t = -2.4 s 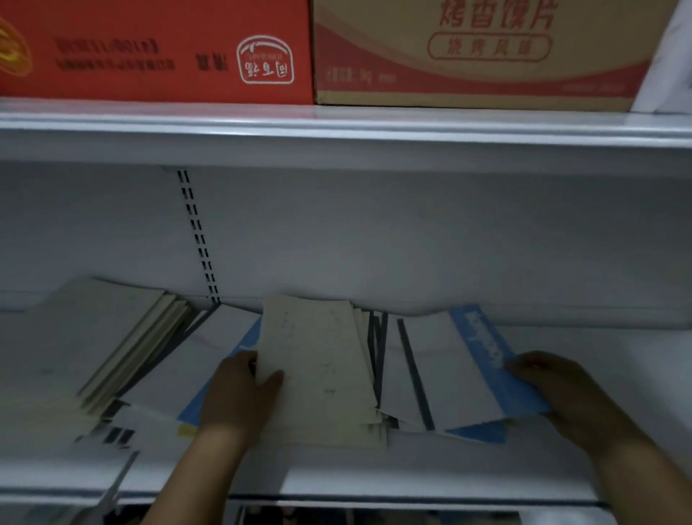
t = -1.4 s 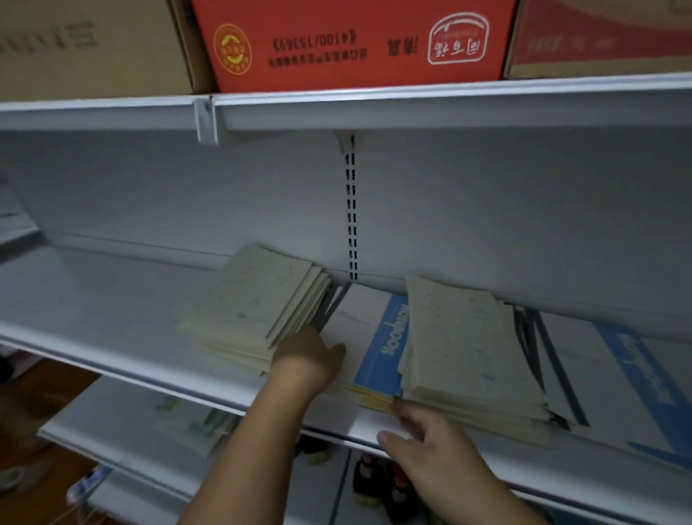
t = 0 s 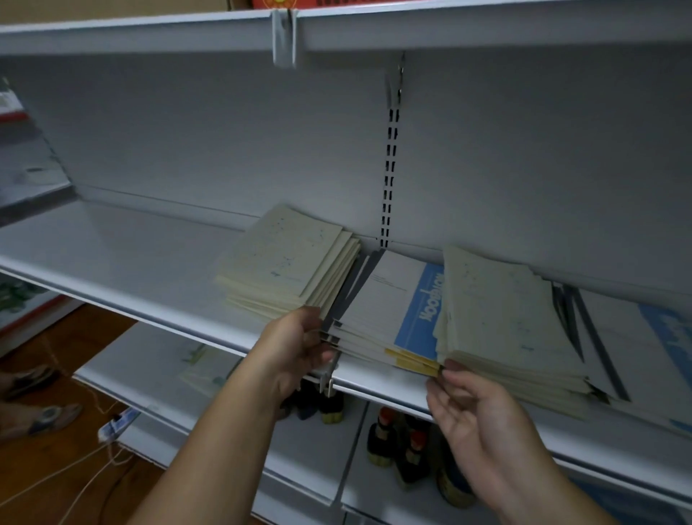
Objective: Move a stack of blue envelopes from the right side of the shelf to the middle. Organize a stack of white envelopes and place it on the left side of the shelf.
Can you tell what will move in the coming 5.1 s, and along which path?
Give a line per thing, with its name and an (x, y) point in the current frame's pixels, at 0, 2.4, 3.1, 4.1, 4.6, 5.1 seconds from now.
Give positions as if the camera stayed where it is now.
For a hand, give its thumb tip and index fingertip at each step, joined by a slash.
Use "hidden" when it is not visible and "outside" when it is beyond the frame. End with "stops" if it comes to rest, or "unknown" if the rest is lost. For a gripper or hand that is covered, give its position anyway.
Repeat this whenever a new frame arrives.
thick stack of cream notebooks: (290, 263) (290, 263) (304, 275) hidden hidden hidden
left hand: (318, 310)/(327, 321) (425, 269)/(400, 265) (291, 242)/(288, 260) unknown
right hand: (438, 372)/(439, 363) (595, 362)/(599, 328) (306, 272)/(326, 264) unknown

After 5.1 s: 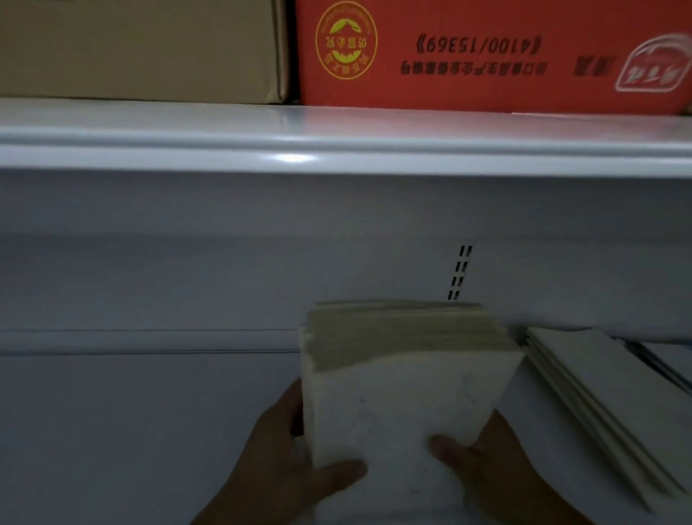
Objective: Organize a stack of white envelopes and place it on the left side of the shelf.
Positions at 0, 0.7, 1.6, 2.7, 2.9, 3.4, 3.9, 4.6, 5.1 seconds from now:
thick stack of cream notebooks: hidden (354, 398) (356, 417) (352, 401) (348, 400) (351, 401) (352, 402) stops

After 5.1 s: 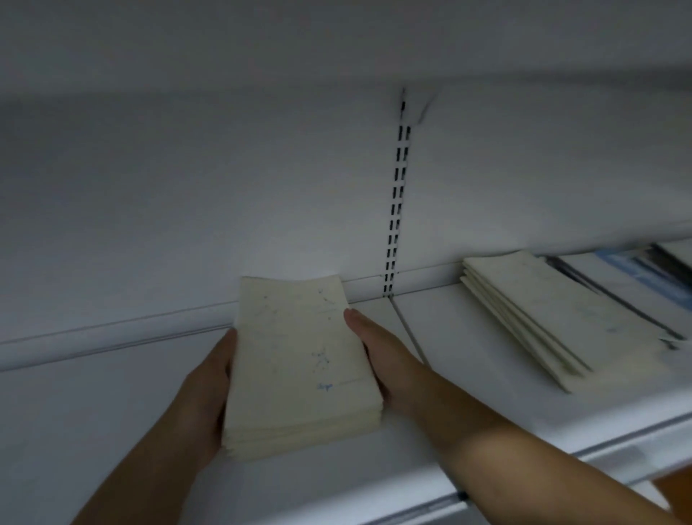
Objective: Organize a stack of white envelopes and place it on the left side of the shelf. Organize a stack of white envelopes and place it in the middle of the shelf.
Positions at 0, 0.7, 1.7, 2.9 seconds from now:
thick stack of cream notebooks: (301, 363) (322, 349) stops
stack of cream notebooks: (557, 316) (564, 318) (552, 310) (522, 318)
left hand: (242, 325)/(275, 343) (573, 305)/(577, 316) (583, 368)/(510, 312) (544, 385)/(479, 330)
right hand: (329, 312)/(329, 314) (591, 329)/(583, 293) (629, 338)/(579, 284) (649, 309)/(548, 286)

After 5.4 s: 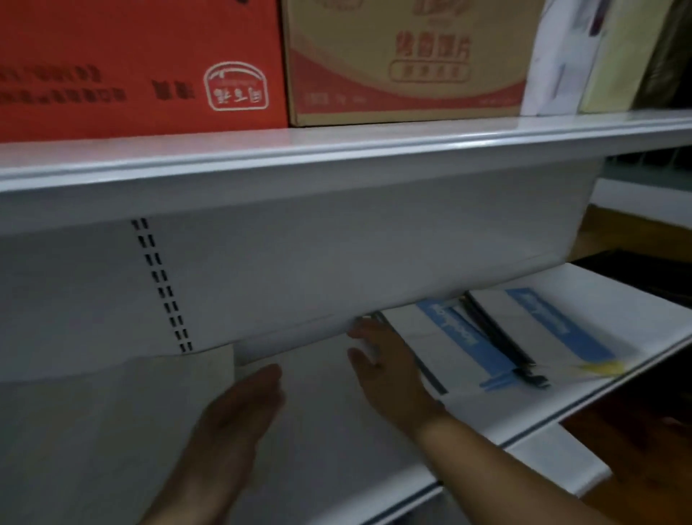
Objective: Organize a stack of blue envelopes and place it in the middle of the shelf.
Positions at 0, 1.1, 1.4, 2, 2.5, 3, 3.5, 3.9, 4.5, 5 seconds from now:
stack of blue and white notebooks: (446, 346) (416, 333) (369, 369) (377, 377) (331, 390) (302, 396) (295, 396) stops
stack of blue and yellow notebooks: (541, 330) (541, 330) (541, 330) (541, 330) (541, 330) (541, 330) (541, 330) (558, 327) (567, 305) (460, 303)
left hand: (316, 403)/(313, 369) (408, 355)/(400, 332) (364, 407)/(339, 368) (384, 413)/(344, 374) (366, 423)/(368, 385) (376, 484)/(367, 468) (421, 393)/(431, 384) (519, 317)/(496, 316) (549, 305)/(520, 291) (424, 336)/(401, 299)
right hand: (347, 347)/(343, 335) (453, 319)/(443, 294) (410, 354)/(396, 340) (402, 369)/(401, 339) (349, 374)/(343, 372) (332, 369)/(326, 367) (399, 324)/(388, 310) (557, 312)/(553, 301) (568, 301)/(555, 283) (455, 326)/(462, 311)

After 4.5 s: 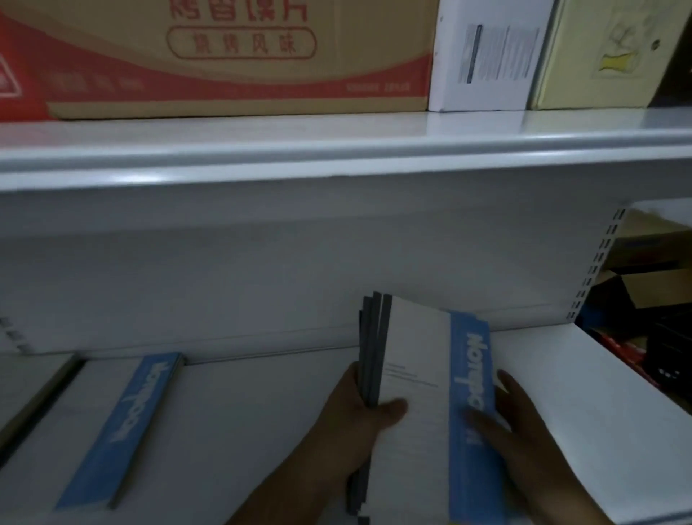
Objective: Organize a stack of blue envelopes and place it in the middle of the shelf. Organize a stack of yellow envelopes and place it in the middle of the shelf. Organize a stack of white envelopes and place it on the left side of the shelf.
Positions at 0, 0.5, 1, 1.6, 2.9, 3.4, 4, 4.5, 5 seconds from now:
stack of blue and yellow notebooks: (430, 411) (241, 383) (246, 396) (231, 410) (238, 415) (229, 412) (238, 444) (234, 415) (223, 414)
blue and white notebook: hidden hidden hidden (184, 414) (27, 411) (27, 438) outside hidden hidden
blue and white notebook: hidden hidden hidden hidden (214, 416) (214, 416) (150, 397) (71, 434) (66, 422)
left hand: (414, 402)/(397, 366) (192, 410)/(163, 356) (215, 399)/(196, 366) (202, 483)/(232, 411) (17, 450)/(82, 387) (101, 502)/(119, 406) (71, 490)/(140, 439) (22, 519)/(70, 464) (99, 497)/(125, 403)
right hand: (449, 402)/(473, 361) (239, 405)/(262, 385) (227, 403)/(266, 355) (247, 394)/(264, 401) (249, 391)/(264, 377) (241, 415)/(266, 378) (253, 406)/(266, 388) (247, 417)/(271, 380) (245, 418)/(245, 387)

